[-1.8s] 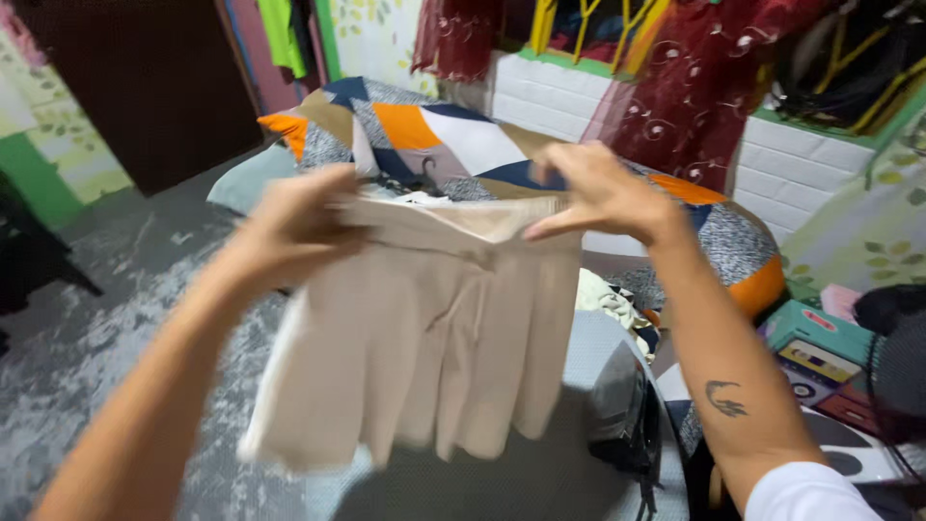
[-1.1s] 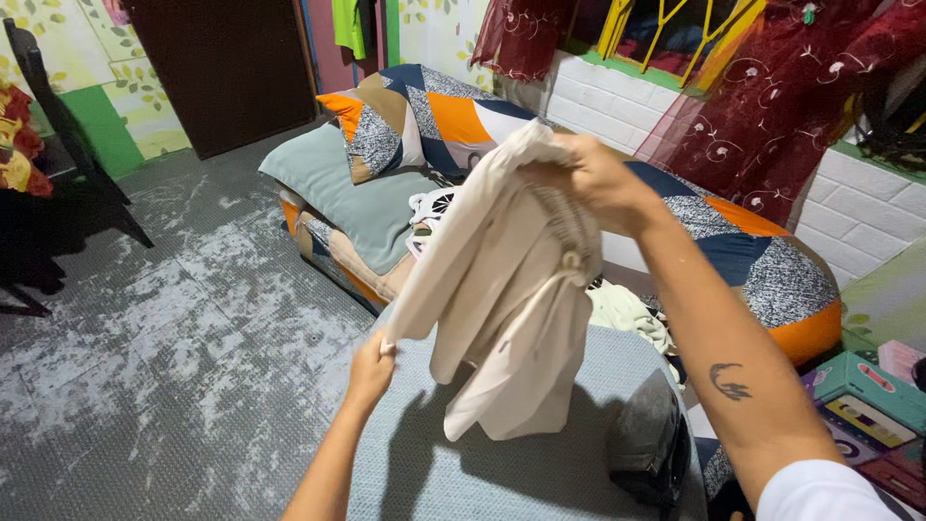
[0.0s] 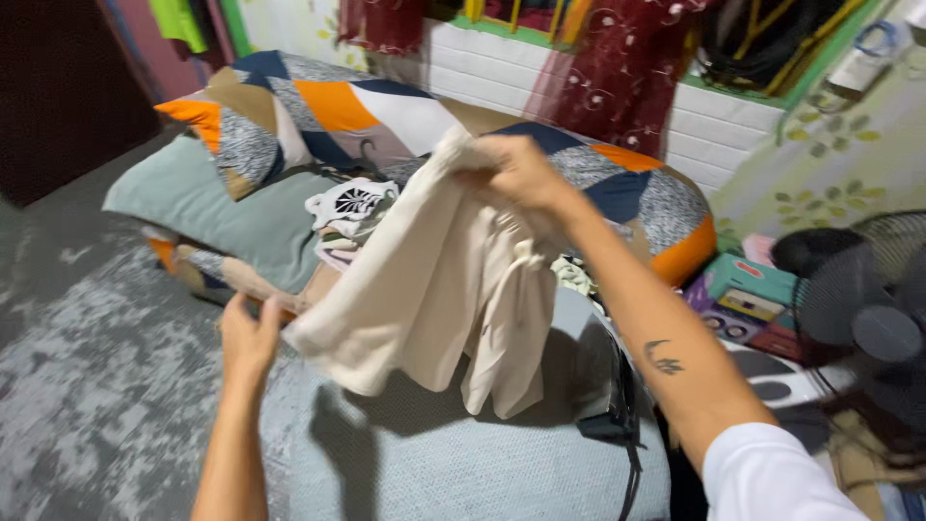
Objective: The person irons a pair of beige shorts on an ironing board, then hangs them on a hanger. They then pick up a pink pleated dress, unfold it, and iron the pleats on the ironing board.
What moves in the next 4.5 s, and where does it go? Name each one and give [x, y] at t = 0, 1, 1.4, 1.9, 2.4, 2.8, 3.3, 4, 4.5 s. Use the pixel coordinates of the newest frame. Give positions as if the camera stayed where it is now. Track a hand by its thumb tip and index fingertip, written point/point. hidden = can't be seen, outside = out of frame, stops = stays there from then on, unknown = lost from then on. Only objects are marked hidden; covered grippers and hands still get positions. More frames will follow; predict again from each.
beige drawstring shorts: [441, 282] [185, 296] [169, 319] [180, 275] [231, 169] [274, 93] [319, 98] [319, 104] [276, 98]
white wire hanger: hidden [436, 233] [436, 233] [436, 233] [436, 233] [436, 233] [436, 233] [440, 213] [380, 12]
left hand: [280, 295]/[262, 291] [214, 217]/[225, 197] [149, 302]/[174, 290] [114, 238]/[120, 237] [184, 103]/[198, 82] [253, 86]/[271, 63] [303, 97]/[323, 74] [306, 96]/[324, 78] [283, 63]/[292, 52]
right hand: [472, 184]/[447, 154] [327, 319]/[337, 300] [286, 281]/[296, 255] [219, 255]/[228, 245] [318, 193]/[330, 185] [370, 201]/[368, 199] [435, 259]/[442, 262] [454, 235]/[459, 241] [363, 97]/[363, 94]

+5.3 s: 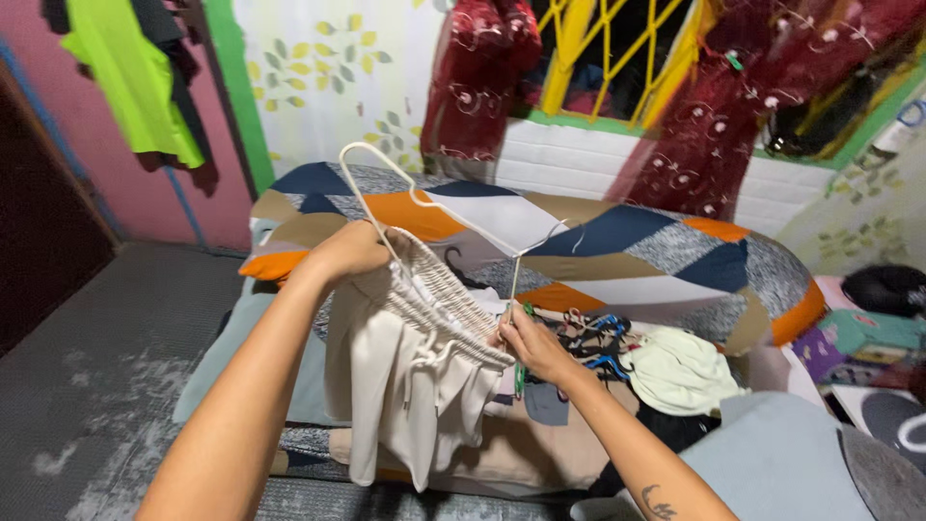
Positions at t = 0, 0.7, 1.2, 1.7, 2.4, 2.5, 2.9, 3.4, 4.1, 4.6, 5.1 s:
beige drawstring shorts: [417, 362] [365, 380] [357, 364] [297, 299] [174, 242] [172, 249] [144, 285] [111, 288] [70, 258] [42, 335] outside
white wire hanger: [456, 246] [383, 227] [353, 234] [292, 110] [185, 23] [165, 22] [60, 65] outside outside outside outside
left hand: [386, 256]/[403, 251] [217, 264]/[246, 258] [179, 247]/[213, 238] [171, 192]/[165, 172] outside outside outside outside outside outside outside
right hand: [503, 326]/[502, 324] [485, 291]/[490, 286] [462, 270]/[469, 265] [417, 145]/[423, 145] [361, 77]/[370, 78] [338, 75]/[348, 63] [187, 81]/[207, 90] [357, 189]/[350, 203] [221, 141]/[218, 135] outside outside

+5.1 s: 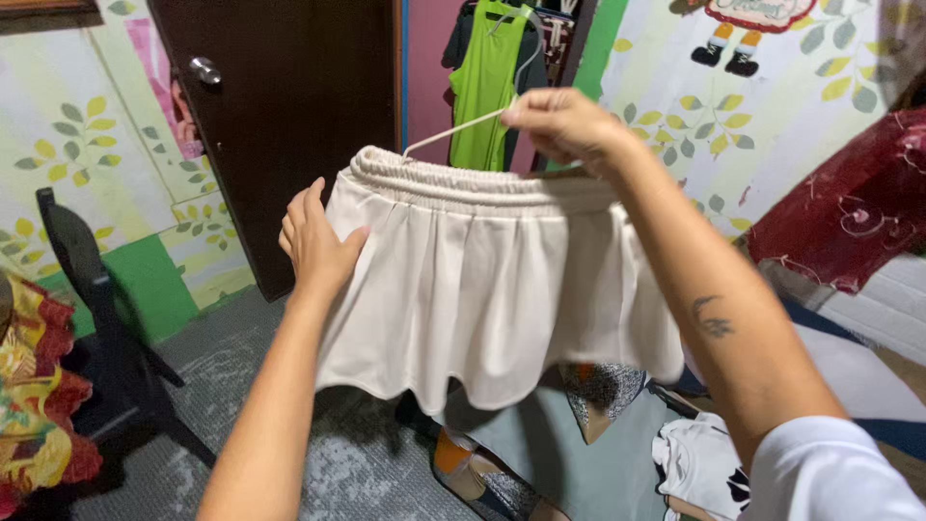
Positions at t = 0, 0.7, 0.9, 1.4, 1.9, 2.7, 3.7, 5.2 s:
beige drawstring shorts: [485, 282] [512, 230] [511, 234] [497, 234] [422, 222] [383, 195] [422, 115] [458, 58]
white wire hanger: [499, 127] [532, 54] [531, 51] [512, 42] [431, 52] [413, 93] [449, 27] outside
left hand: [364, 231]/[323, 183] [396, 101]/[388, 90] [391, 86]/[384, 79] [401, 83]/[373, 32] [431, 367]/[433, 348] [383, 111]/[375, 126] [409, 20]/[405, 30] outside
right hand: [507, 114]/[508, 126] [563, 34]/[552, 52] [562, 32]/[551, 52] [541, 21]/[528, 41] [453, 39]/[448, 53] [422, 88]/[421, 89] [477, 48]/[485, 49] outside

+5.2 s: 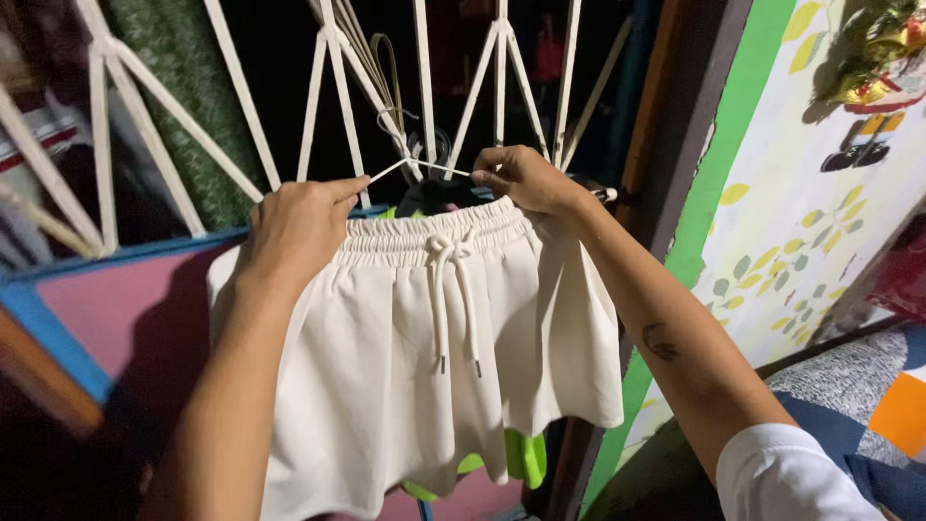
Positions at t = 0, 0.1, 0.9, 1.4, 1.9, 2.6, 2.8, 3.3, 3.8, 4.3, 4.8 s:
beige drawstring shorts: [427, 355] [421, 346] [380, 286] [392, 288] [427, 333] [441, 321] [461, 308] [461, 308] [461, 308] hidden hidden
white wire hanger: [408, 174] [407, 165] [425, 110] [429, 124] [418, 168] [439, 175] [439, 175] [439, 175] hidden hidden hidden
left hand: [349, 198]/[366, 181] [343, 185]/[362, 168] [350, 83]/[377, 87] [364, 111]/[388, 107] [358, 194]/[360, 172] [343, 253]/[332, 197] [344, 265]/[321, 223] [781, 366]/[770, 288] outside outside outside
right hand: [473, 178]/[475, 181] [470, 171]/[471, 174] [478, 149]/[476, 168] [483, 159]/[483, 174] [479, 181]/[482, 184] [506, 216]/[519, 171] [578, 222]/[603, 187] [873, 392]/[862, 347] outside outside outside

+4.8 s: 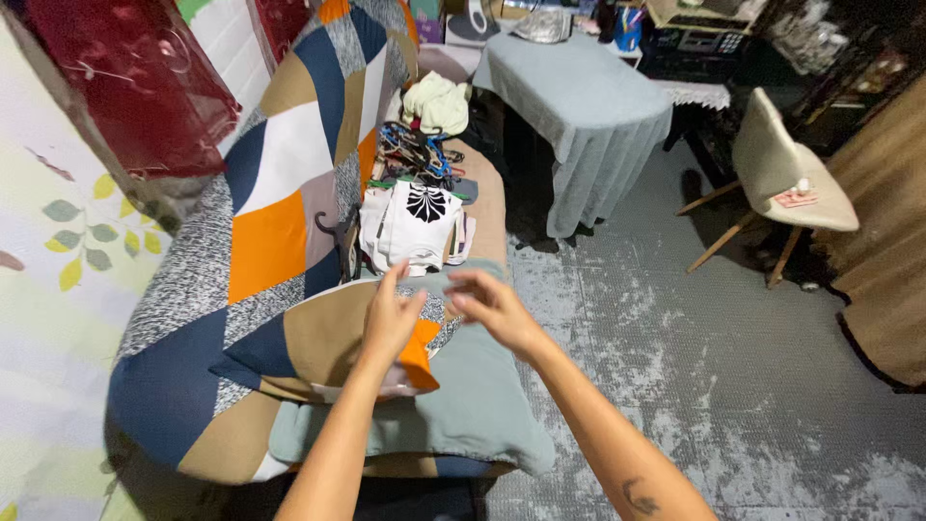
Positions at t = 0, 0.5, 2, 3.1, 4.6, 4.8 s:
pink pleated skirt: hidden hidden hidden [365, 194] [558, 89] [593, 94]
white shirt with black print: [409, 221] [409, 221] [412, 248] [402, 246] [411, 202] [411, 202]
left hand: [424, 294]/[404, 262] [441, 205]/[419, 176] [403, 252]/[387, 238] [416, 259]/[402, 231] [535, 92]/[537, 86] [559, 90]/[552, 81]
right hand: [457, 300]/[449, 278] [456, 195]/[446, 176] [438, 227]/[440, 236] [366, 181]/[374, 188] [601, 61]/[583, 50] [628, 49]/[618, 46]

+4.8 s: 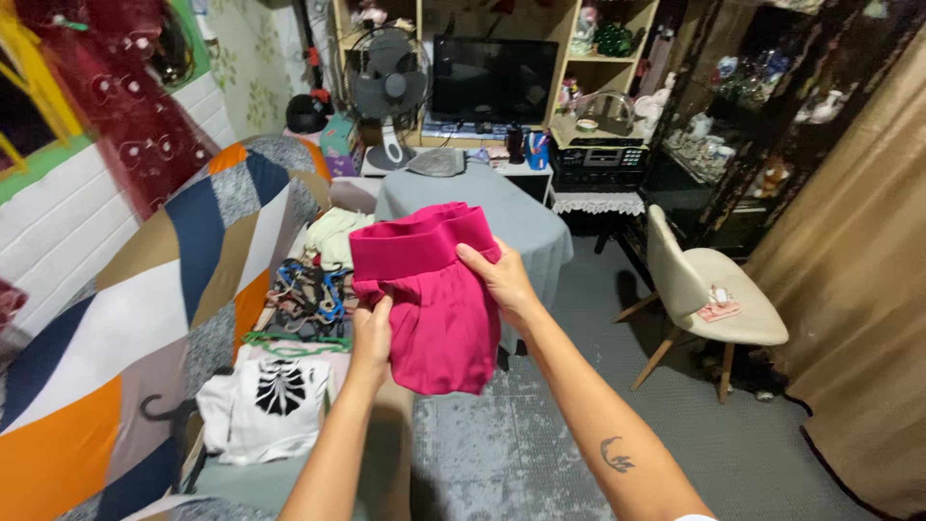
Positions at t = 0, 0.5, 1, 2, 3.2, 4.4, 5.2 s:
pink pleated skirt: [431, 297] [597, 269] [635, 249] [592, 131] [548, 99] [515, 150] [528, 237]
left hand: [388, 291]/[388, 272] [568, 256]/[549, 204] [605, 214]/[592, 197] [597, 61]/[600, 54] [489, 90]/[484, 79] [456, 132]/[450, 124] [532, 306]/[528, 301]
right hand: [459, 248]/[455, 237] [601, 209]/[591, 198] [646, 189]/[637, 179] [589, 98]/[617, 56] [568, 58]/[556, 47] [502, 95]/[500, 90] [604, 244]/[600, 243]

